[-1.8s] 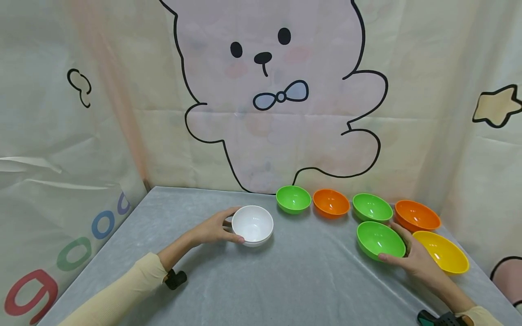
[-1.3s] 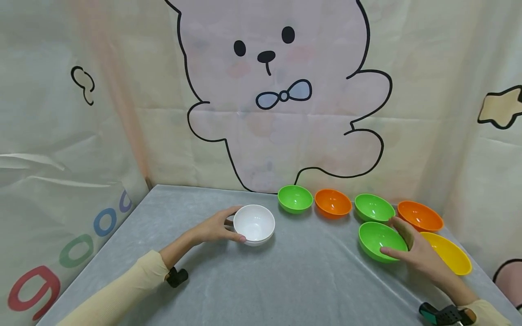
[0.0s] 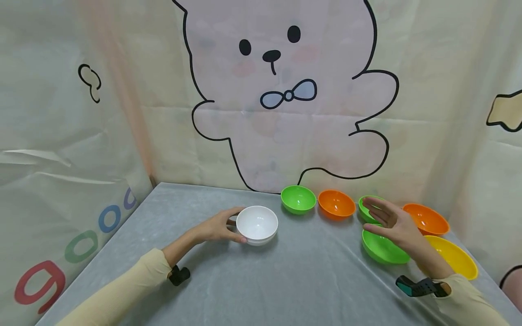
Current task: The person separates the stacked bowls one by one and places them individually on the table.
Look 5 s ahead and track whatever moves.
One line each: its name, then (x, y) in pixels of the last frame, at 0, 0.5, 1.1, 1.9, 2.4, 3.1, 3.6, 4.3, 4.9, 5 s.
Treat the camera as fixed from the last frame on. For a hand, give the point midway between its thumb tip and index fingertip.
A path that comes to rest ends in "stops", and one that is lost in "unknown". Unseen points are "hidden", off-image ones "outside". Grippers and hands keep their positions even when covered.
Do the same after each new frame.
white bowl: (257, 225) (257, 225) (257, 225) (257, 225) (257, 225) (257, 223) (256, 223) (260, 217) (270, 209) (272, 209)
right hand: (370, 214) (349, 208) (327, 211) (295, 214) (283, 216) (267, 222) (263, 224) (267, 217) (277, 209) (279, 209)

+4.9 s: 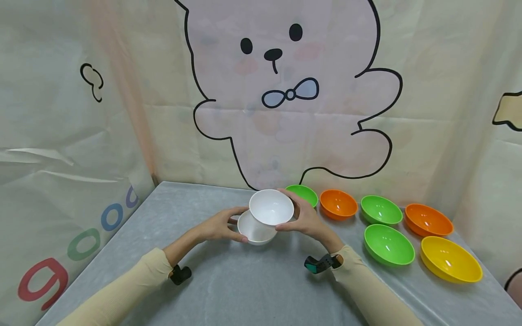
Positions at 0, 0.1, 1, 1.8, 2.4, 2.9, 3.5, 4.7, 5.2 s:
white bowl: (272, 208) (273, 209) (289, 217) (305, 221) (316, 229) (324, 233) (333, 234) stops
right hand: (279, 209) (280, 209) (296, 217) (313, 221) (324, 230) (331, 234) (339, 235) (343, 235) (344, 235)

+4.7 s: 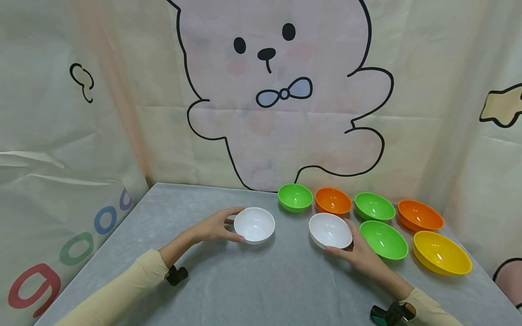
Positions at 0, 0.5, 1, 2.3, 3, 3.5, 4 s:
white bowl: (254, 225) (255, 225) (256, 223) (269, 222) (283, 221) (287, 223) (288, 225)
left hand: (248, 225) (250, 225) (251, 223) (264, 220) (278, 219) (283, 221) (284, 224)

